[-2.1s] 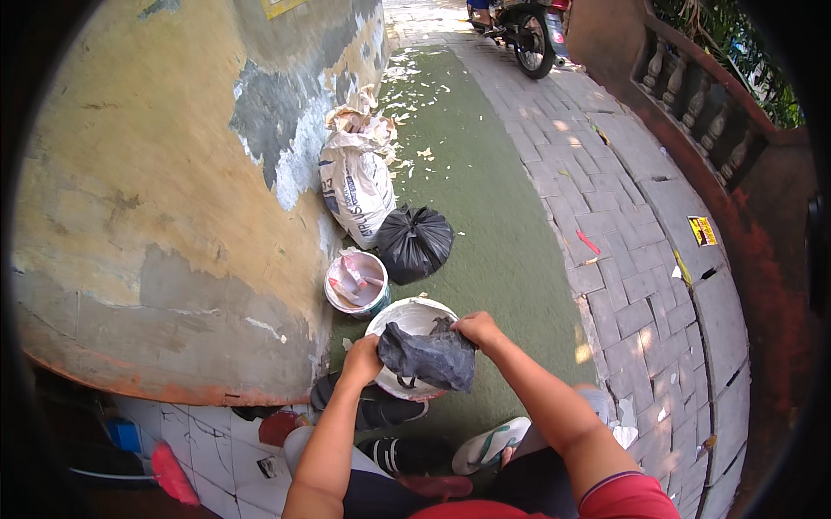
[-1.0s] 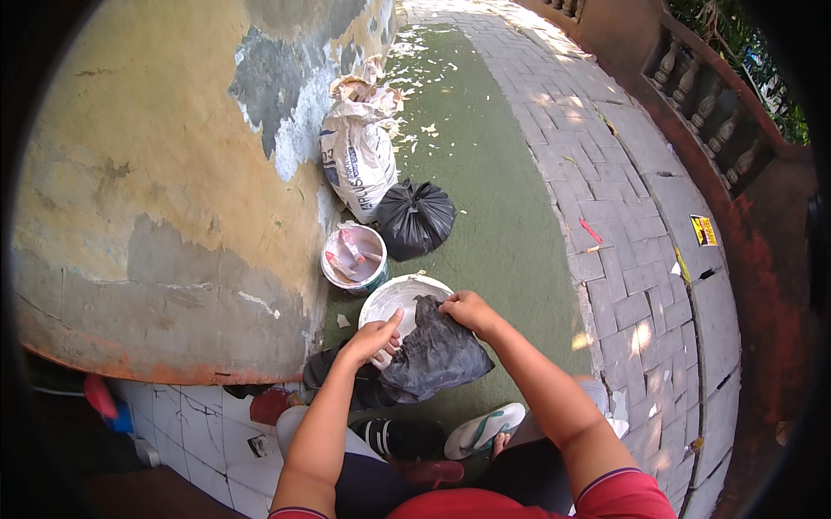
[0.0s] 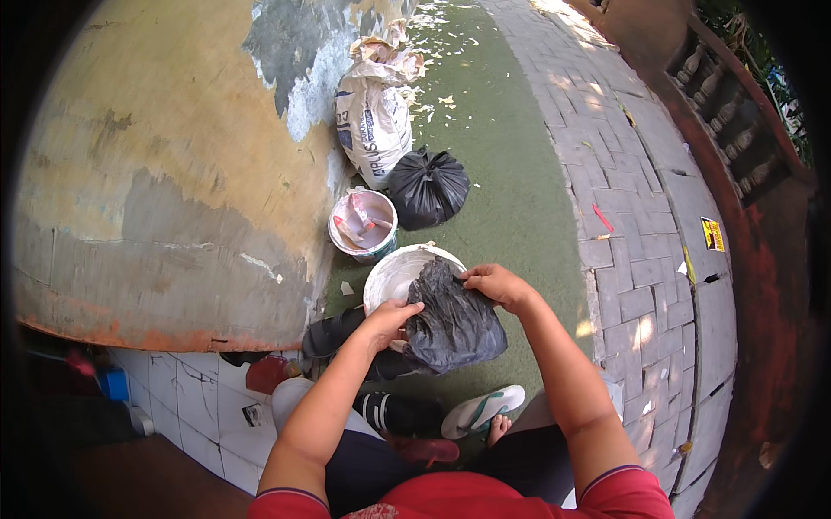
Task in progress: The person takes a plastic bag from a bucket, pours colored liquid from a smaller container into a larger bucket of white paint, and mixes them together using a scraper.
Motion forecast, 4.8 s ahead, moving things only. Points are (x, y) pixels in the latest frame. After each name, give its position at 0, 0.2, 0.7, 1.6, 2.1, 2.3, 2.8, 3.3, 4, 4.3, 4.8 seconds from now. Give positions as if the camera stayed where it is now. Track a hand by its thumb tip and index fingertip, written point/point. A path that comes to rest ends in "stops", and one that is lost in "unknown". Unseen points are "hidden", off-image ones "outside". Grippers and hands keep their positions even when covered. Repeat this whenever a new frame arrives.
crumpled black plastic bag: (453, 319) (444, 317) (442, 314) (454, 321) (452, 321) (456, 319) (423, 308) (422, 280) (420, 276) (507, 231) (613, 305)
left hand: (422, 304)/(417, 308) (407, 303)/(397, 299) (384, 288)/(391, 291) (441, 302)/(435, 286) (446, 319)/(444, 310) (433, 311)/(440, 320) (384, 296)/(393, 300) (375, 291)/(381, 299) (383, 283)/(382, 297) (409, 254)/(416, 278) (407, 267)/(404, 278)
right hand: (466, 283)/(460, 279) (475, 291)/(471, 281) (485, 292)/(478, 288) (452, 304)/(458, 293) (455, 300)/(456, 292) (458, 298)/(462, 298) (454, 273)/(473, 280) (491, 285)/(496, 280) (490, 293)/(497, 285) (570, 255)/(572, 258) (620, 360)/(618, 358)

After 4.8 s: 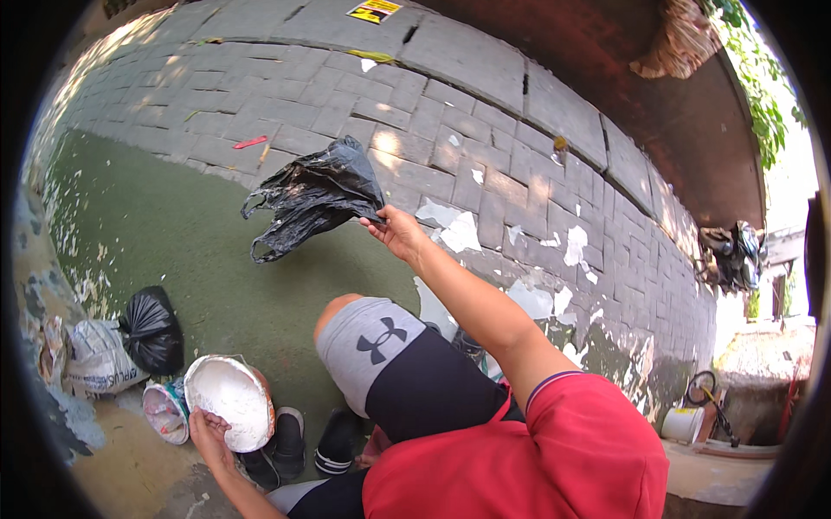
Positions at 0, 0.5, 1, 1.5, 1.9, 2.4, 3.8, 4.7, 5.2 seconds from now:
crumpled black plastic bag: (316, 195) (539, 293) (591, 384) hidden hidden hidden hidden hidden hidden
paint-stained scraper: outside outside outside outside outside outside outside (210, 380) (212, 375)
left hand: (195, 409)/(204, 414) (190, 346)/(197, 356) (203, 358)/(206, 361) (217, 391)/(205, 381) (187, 428)/(191, 423) outside outside (178, 420)/(196, 419) (179, 419)/(188, 412)
right hand: (382, 211)/(379, 212) (569, 331)/(567, 329) (606, 396)/(604, 405) (268, 232)/(257, 214) (192, 359)/(188, 340) (194, 336)/(212, 334) (249, 474)/(253, 467) (202, 377)/(202, 372) (206, 374)/(206, 368)

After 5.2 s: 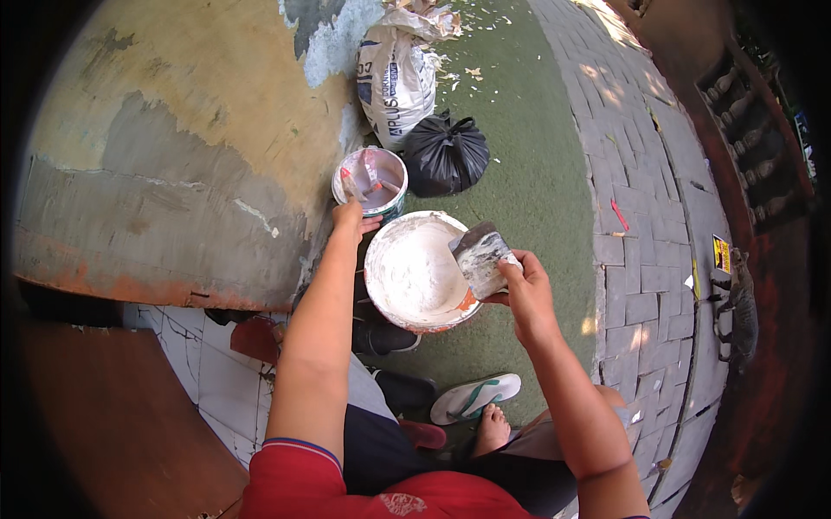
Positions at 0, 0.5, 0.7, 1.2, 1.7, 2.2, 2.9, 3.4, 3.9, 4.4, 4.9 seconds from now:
small white and teal bucket with brushes: (370, 183) (341, 174) (331, 181) (337, 188) (352, 196) (354, 191) (366, 192) (374, 196) (382, 199) (386, 201) (389, 206)
paint-stained scraper: (483, 261) (484, 250) (481, 248) (483, 249) (490, 250) (486, 249) (484, 249) (484, 249) (483, 250) (494, 281) (427, 425)
left hand: (354, 194)/(361, 204) (314, 182)/(319, 190) (299, 184)/(304, 191) (309, 196)/(317, 204) (324, 199)/(328, 204) (322, 186)/(323, 193) (332, 179)/(325, 181) (341, 176)/(332, 179) (352, 178)/(346, 174) stops
right hand: (503, 261)/(500, 257) (504, 251)/(500, 245) (501, 248)/(496, 242) (502, 247)/(498, 243) (505, 247)/(504, 242) (501, 245)/(500, 241) (499, 244)/(497, 240) (500, 245)/(498, 240) (499, 245)/(498, 240) (506, 269)/(508, 258) (454, 442)/(449, 436)

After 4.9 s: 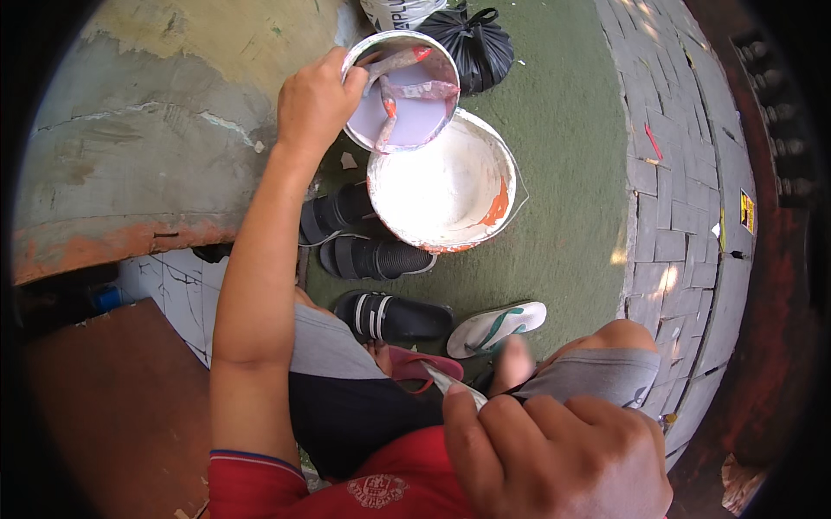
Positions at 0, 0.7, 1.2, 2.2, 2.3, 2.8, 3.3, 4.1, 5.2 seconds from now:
small white and teal bucket with brushes: (399, 92) (405, 95) (408, 97) (407, 98) (406, 98) (407, 100) (376, 88) (347, 98) (351, 100)
paint-stained scraper: (452, 387) (435, 362) hidden hidden hidden hidden (463, 317) (448, 329) (463, 161)
left hand: (357, 67)/(347, 62) (366, 69)/(358, 65) (371, 73)/(363, 61) (371, 78)/(365, 62) (370, 76)/(363, 63) (369, 78)/(365, 62) (325, 72)/(322, 75) (320, 106)/(325, 111) (387, 170)/(373, 166)
right hand: (492, 424)/(487, 418) (466, 403)/(464, 394) (460, 365)/(479, 364) (483, 349)/(484, 338) (483, 349)/(484, 337) (483, 344)/(487, 332) (487, 316)/(491, 303) (481, 379)/(470, 348) (476, 162)/(478, 157)

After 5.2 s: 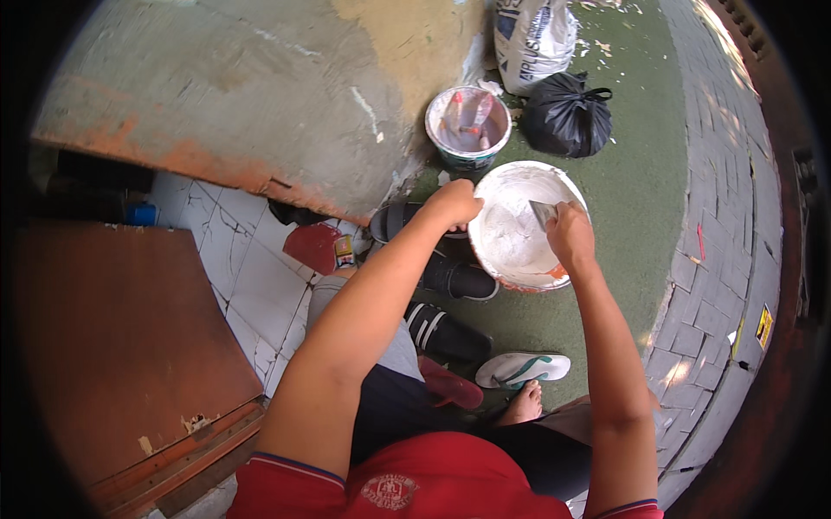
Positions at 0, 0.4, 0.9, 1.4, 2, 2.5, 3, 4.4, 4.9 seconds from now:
paint-stained scraper: (544, 215) (541, 211) (522, 233) (544, 233) (525, 230) (540, 217) (547, 214) (530, 223) (529, 217)
pair of dark gray slide sandals: (430, 253) (430, 253) (430, 253) (430, 253) (430, 253) (430, 253) (430, 253) (431, 250) (402, 281)
left hand: (480, 202)/(466, 194) (487, 208)/(483, 200) (487, 206)/(486, 195) (492, 208)/(484, 198) (497, 208)/(489, 199) (495, 207)/(493, 197) (498, 207)/(495, 198) (438, 262)/(434, 236) (379, 271)/(383, 264)
right hand: (555, 220)/(557, 216) (550, 215)/(551, 215) (532, 232)/(535, 229) (551, 230)/(554, 229) (529, 230)/(535, 230) (545, 219)/(549, 221) (549, 218)/(553, 220) (540, 228)/(540, 225) (537, 216)/(539, 212)

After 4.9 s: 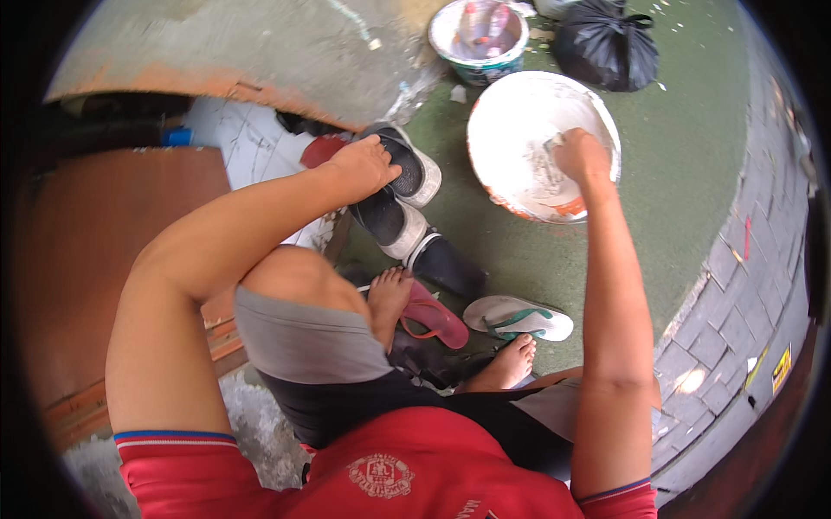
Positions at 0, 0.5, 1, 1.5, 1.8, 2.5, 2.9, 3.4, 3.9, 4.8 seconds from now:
large white and orange paint bucket: (543, 147) (543, 147) (543, 147) (545, 146) (552, 150) (561, 162) (563, 162) (563, 166) (562, 166) (565, 172)
paint-stained scraper: (554, 147) (562, 152) (563, 152) (564, 140) (526, 155) (570, 153) (570, 163) (571, 157) (543, 158) (528, 175)
pair of dark gray slide sandals: (396, 192) (295, 305) hidden hidden hidden hidden hidden hidden hidden hidden
left hand: (373, 180)/(380, 173) (300, 313)/(299, 308) (318, 130)/(318, 146) (496, 139)/(483, 134) (505, 147)/(494, 136) (505, 147)/(499, 135) stops
right hand: (563, 146)/(567, 144) (569, 153)/(575, 151) (570, 154)/(569, 152) (563, 144)/(571, 147) (536, 158)/(542, 162) (574, 163)/(578, 171) (577, 168)/(578, 176) (575, 161)/(577, 169) (559, 168)/(557, 170) (541, 178)/(550, 188)

